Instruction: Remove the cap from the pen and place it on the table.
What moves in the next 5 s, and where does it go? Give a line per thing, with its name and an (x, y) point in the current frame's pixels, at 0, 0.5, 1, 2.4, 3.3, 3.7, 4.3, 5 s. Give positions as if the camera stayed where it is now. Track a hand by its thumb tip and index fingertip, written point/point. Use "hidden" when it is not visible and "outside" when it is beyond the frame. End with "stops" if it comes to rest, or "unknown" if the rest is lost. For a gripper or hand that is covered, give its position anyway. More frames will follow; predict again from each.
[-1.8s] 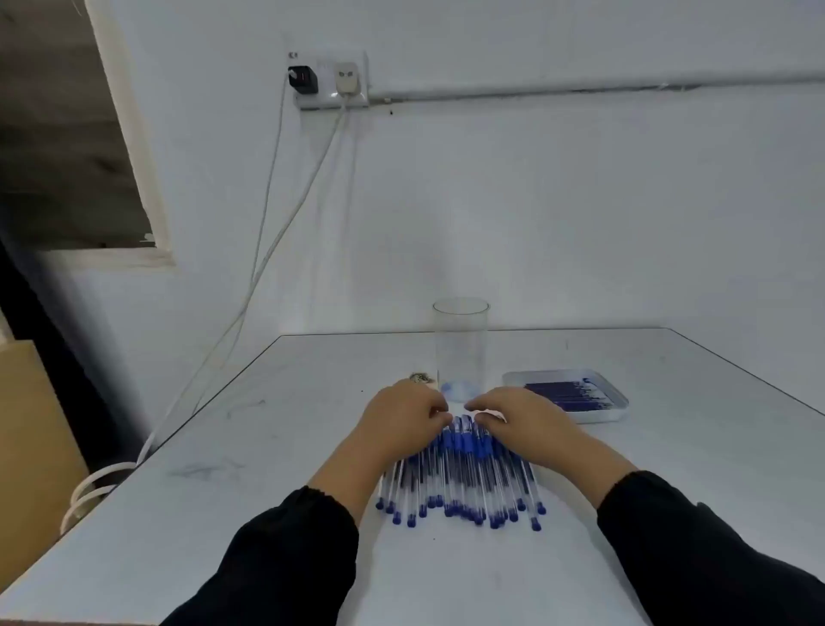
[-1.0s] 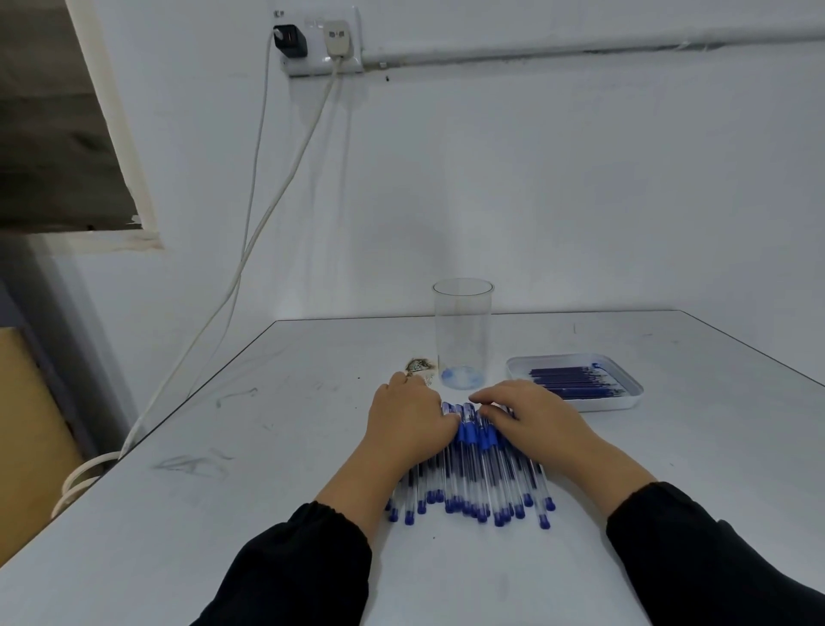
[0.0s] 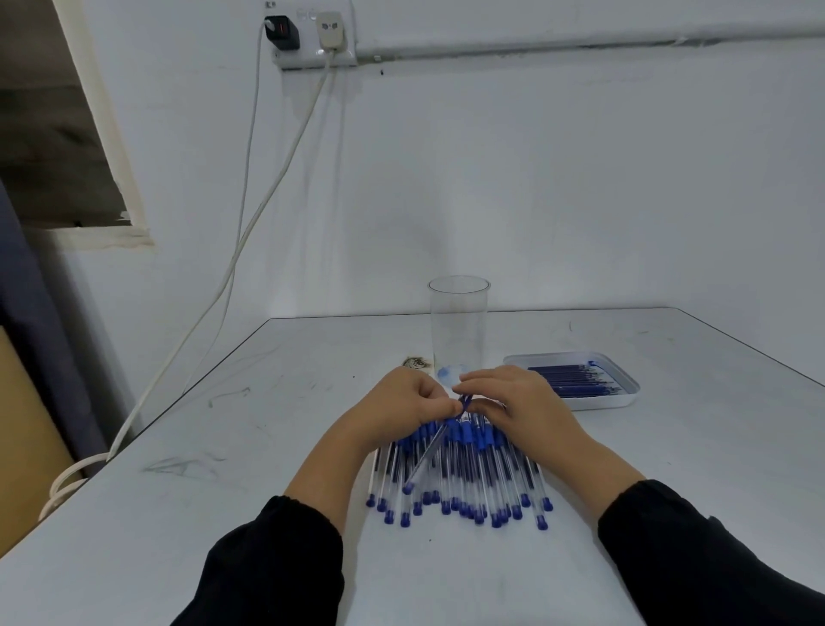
blue gel pen with clear barrel: (436, 444) (420, 391) (420, 376) (397, 374) (418, 375) stops
clear pen cap with blue clip: (464, 403) (469, 388) (468, 375) (476, 391) stops
small metal pen tip cone: hidden hidden hidden (446, 366) (465, 377) (466, 376) (469, 377) (490, 371)
left hand: (460, 403)/(442, 423) (462, 381)/(462, 382) (465, 373)/(458, 373) (431, 360)/(436, 351) (453, 369)/(451, 369) stops
right hand: (467, 407)/(455, 391) (476, 391)/(474, 386) (470, 376)/(463, 367) (479, 382)/(477, 381) (462, 379)/(462, 375) (466, 370)/(466, 375) (468, 377)/(467, 367) (487, 375)/(485, 365)

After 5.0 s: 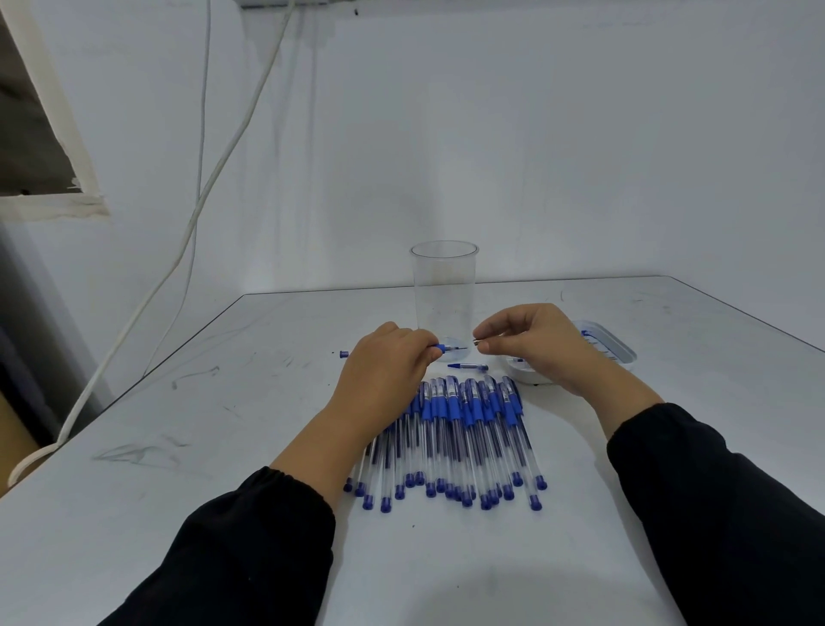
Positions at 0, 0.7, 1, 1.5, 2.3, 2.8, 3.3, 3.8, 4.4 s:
small metal pen tip cone: (478, 342) (491, 361) (496, 369) (496, 369) (496, 369) (496, 369) (498, 371) hidden hidden
right hand: (476, 346)/(473, 335) (494, 351)/(460, 331) (501, 345)/(467, 332) (497, 336)/(486, 332) (501, 355)/(488, 354) (510, 359)/(507, 360) (500, 365)/(498, 365) (486, 360)/(491, 360) (501, 353)/(484, 354)

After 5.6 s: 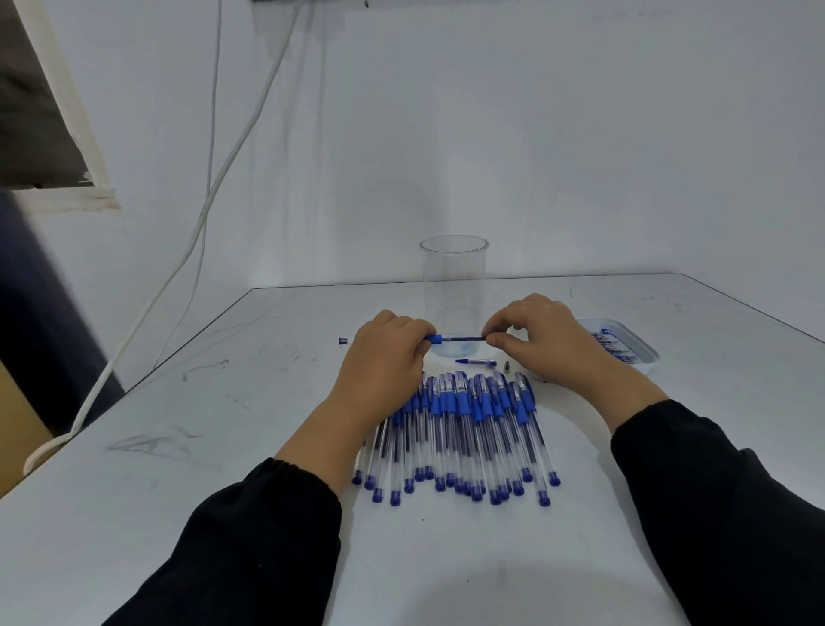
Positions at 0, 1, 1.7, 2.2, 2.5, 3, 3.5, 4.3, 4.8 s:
blue gel pen with clear barrel: (396, 339) (386, 334) (404, 342) (410, 345) (399, 343) (402, 345) (411, 348) (402, 344) (403, 345)
thin blue ink refill: (462, 338) (454, 358) (463, 358) stops
thin blue ink refill: hidden hidden hidden (560, 353) (526, 328) (489, 339) (463, 346) stops
left hand: (422, 334)/(433, 329) (414, 327)/(423, 323) (432, 338)/(443, 334) (439, 342)/(448, 335) (430, 335)/(438, 328) (433, 337)/(441, 325) (442, 343)/(450, 333) (430, 338)/(440, 328) (432, 339)/(442, 330)
right hand: (488, 329)/(478, 332) (491, 339)/(481, 343) (561, 339)/(556, 339) (566, 348)/(564, 348) (527, 316)/(519, 320) (494, 324)/(485, 332) (467, 329)/(457, 332) (477, 329)/(471, 338) (500, 337)/(495, 336)

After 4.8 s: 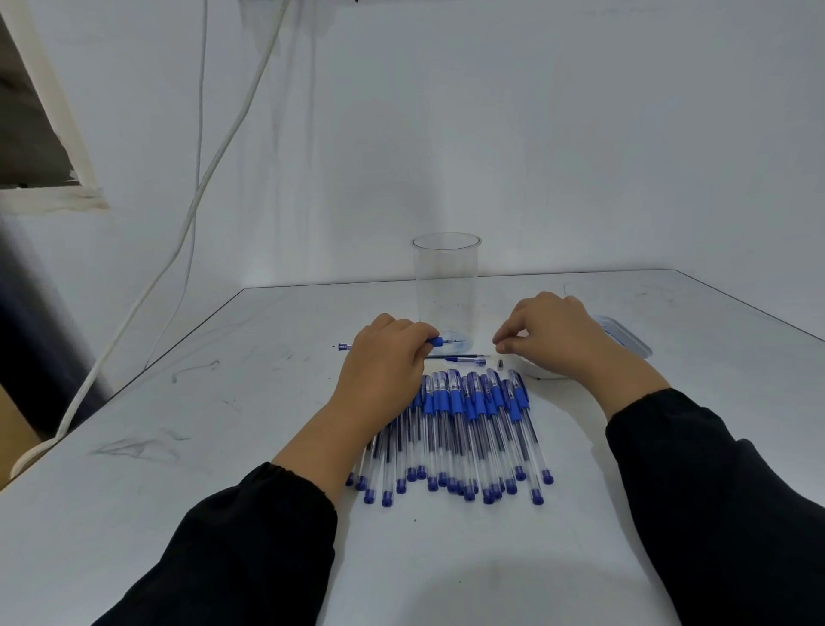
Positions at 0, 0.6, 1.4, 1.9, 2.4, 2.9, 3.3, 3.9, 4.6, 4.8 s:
clear pen cap with blue clip: (467, 360) (467, 360) (467, 360) (467, 360) (467, 360) (467, 360) (467, 360) (466, 360) (452, 338) (450, 335)
small metal pen tip cone: (500, 364) (483, 341) (468, 336) (456, 334) (457, 332) (456, 333) (461, 332) (451, 338) (447, 338) hidden
left hand: (424, 337)/(435, 328) (422, 336)/(433, 327) (423, 333)/(434, 324) (429, 334)/(437, 324) (430, 336)/(438, 326) (431, 337)/(439, 325) (429, 338)/(436, 326) (422, 336)/(430, 326) (420, 333)/(431, 322) (430, 329)/(439, 311)
right hand: (494, 335)/(489, 334) (487, 329)/(483, 334) (470, 339)/(472, 331) (455, 329)/(454, 339) (450, 334)/(452, 337) (452, 323)/(452, 340) (466, 303)/(456, 332) (471, 352)/(469, 347) (467, 336)/(463, 337) (464, 329)/(458, 327)

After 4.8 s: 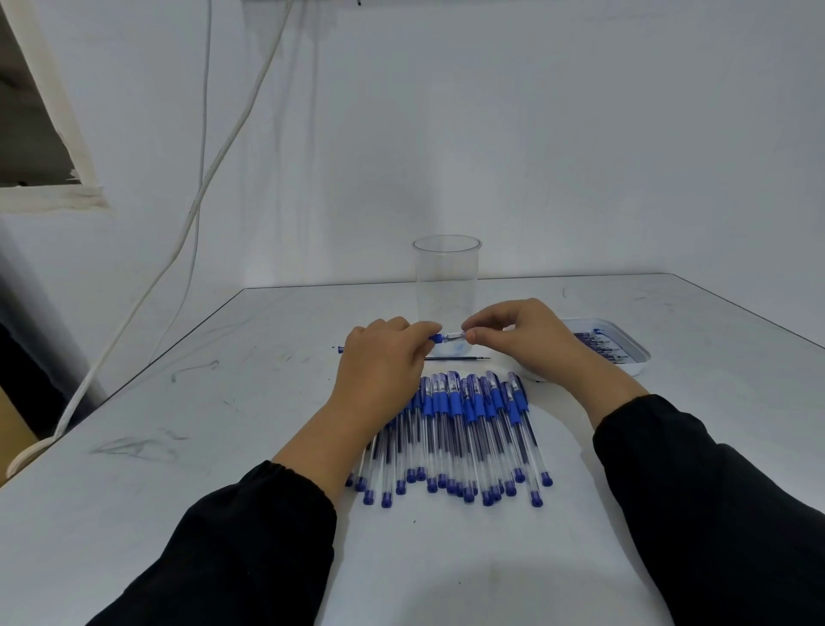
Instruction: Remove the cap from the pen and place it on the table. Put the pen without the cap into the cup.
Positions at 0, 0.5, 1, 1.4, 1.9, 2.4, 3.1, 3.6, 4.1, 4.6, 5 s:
blue gel pen with clear barrel: (398, 342) (401, 343) (403, 344) (403, 345) (402, 332) (490, 217) (452, 295) stops
clear pen cap with blue clip: (450, 337) (453, 340) (455, 342) (455, 341) (455, 325) (536, 196) (452, 251) (450, 259) stops
left hand: (430, 330)/(439, 313) (455, 336)/(450, 334) (452, 337)/(447, 338) (450, 335)/(444, 338) (449, 325)/(442, 322) (441, 307)/(401, 269) (455, 297)/(416, 269) (440, 327)/(427, 322) (470, 386)/(433, 382) (461, 392)/(436, 388) (462, 392)/(439, 388)
right hand: (464, 331)/(458, 329) (466, 340)/(462, 336) (467, 340)/(463, 339) (466, 339)/(462, 336) (465, 322)/(461, 322) (551, 211)/(555, 194) (456, 229)/(451, 244) (502, 242)/(506, 216) (508, 325)/(499, 313) (506, 325)/(497, 315) (440, 362)/(455, 372)

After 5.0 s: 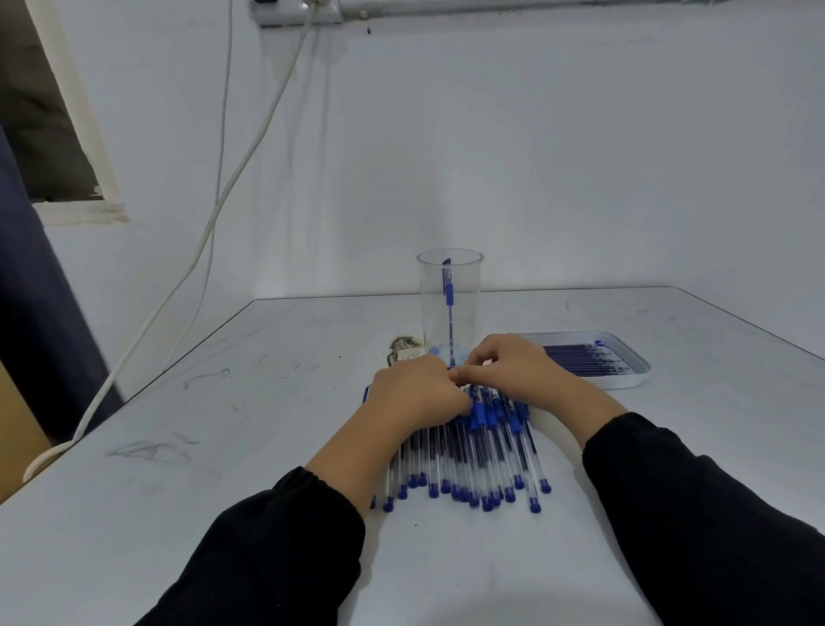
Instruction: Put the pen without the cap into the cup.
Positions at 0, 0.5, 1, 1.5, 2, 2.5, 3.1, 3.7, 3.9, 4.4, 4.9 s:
blue gel pen with clear barrel: hidden (457, 421) (453, 395) (404, 365) (407, 368) (387, 361) (392, 367) (395, 366) (395, 367) (407, 361) (408, 362)
clear pen cap with blue clip: hidden hidden (470, 350) (460, 355) (473, 360) (507, 354) (489, 376) stops
left hand: (464, 401)/(441, 396) (445, 388)/(438, 402) (477, 351)/(464, 379) (458, 347)/(456, 348) (472, 353)/(469, 358) (428, 346)/(439, 337) (436, 351)/(444, 344) (436, 357)/(449, 348) (437, 357)/(450, 349) (447, 353)/(452, 345) (447, 348)/(450, 347)
right hand: (443, 372)/(457, 382) (445, 371)/(467, 389) (469, 328)/(483, 348) (466, 349)/(459, 348) (479, 358)/(471, 352) (516, 351)/(503, 345) (494, 365)/(495, 364) (495, 372)/(483, 379) (495, 373)/(485, 382) (452, 354)/(454, 367) (460, 344)/(465, 363)

